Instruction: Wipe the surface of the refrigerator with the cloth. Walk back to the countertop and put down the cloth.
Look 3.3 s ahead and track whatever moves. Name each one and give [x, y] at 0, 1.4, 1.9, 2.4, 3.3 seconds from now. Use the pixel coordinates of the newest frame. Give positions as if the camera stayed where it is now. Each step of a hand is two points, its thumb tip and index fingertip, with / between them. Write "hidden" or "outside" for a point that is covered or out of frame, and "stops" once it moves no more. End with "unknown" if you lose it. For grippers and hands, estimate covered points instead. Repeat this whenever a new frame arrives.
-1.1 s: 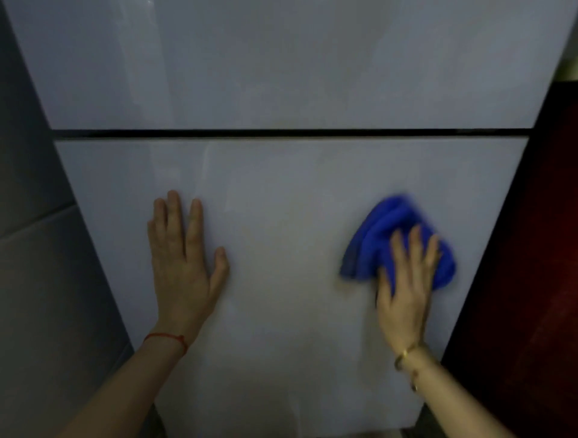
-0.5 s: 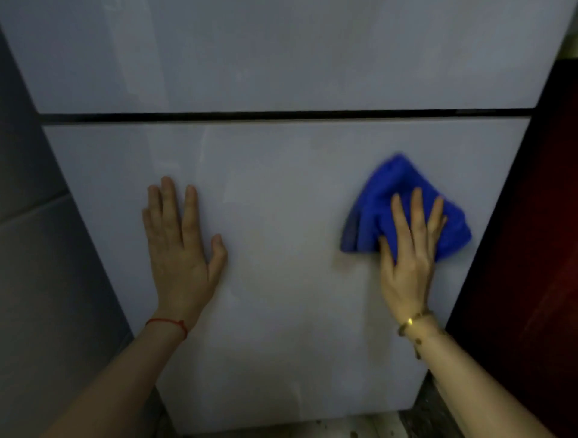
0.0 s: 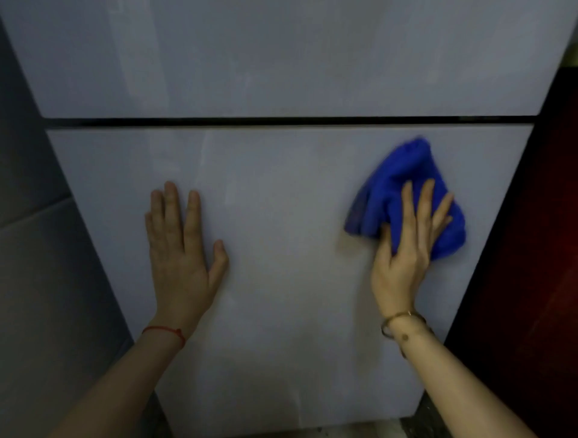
blue cleaning cloth: [406, 200] [301, 326] [305, 241] outside hidden
left hand: [214, 233]/[184, 189] [184, 285]/[150, 249] [178, 298]/[159, 263] unknown
right hand: [389, 217]/[411, 185] [310, 336]/[283, 324] [342, 259]/[318, 224] outside unknown

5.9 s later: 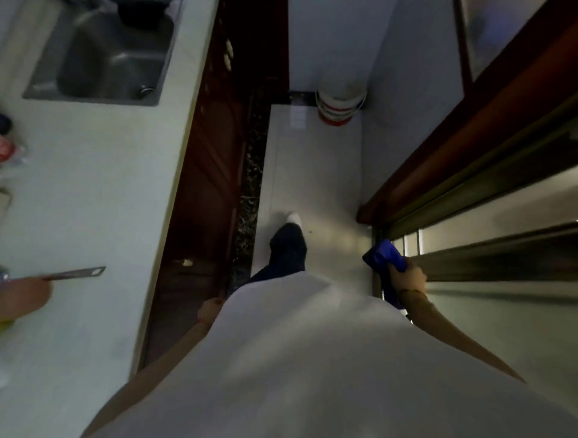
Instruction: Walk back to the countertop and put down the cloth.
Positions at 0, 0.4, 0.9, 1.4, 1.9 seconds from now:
blue cleaning cloth: [385, 262] [379, 173] [306, 100] [235, 28] [86, 115]
right hand: [391, 268]/[396, 268] [381, 177]/[383, 183] unknown

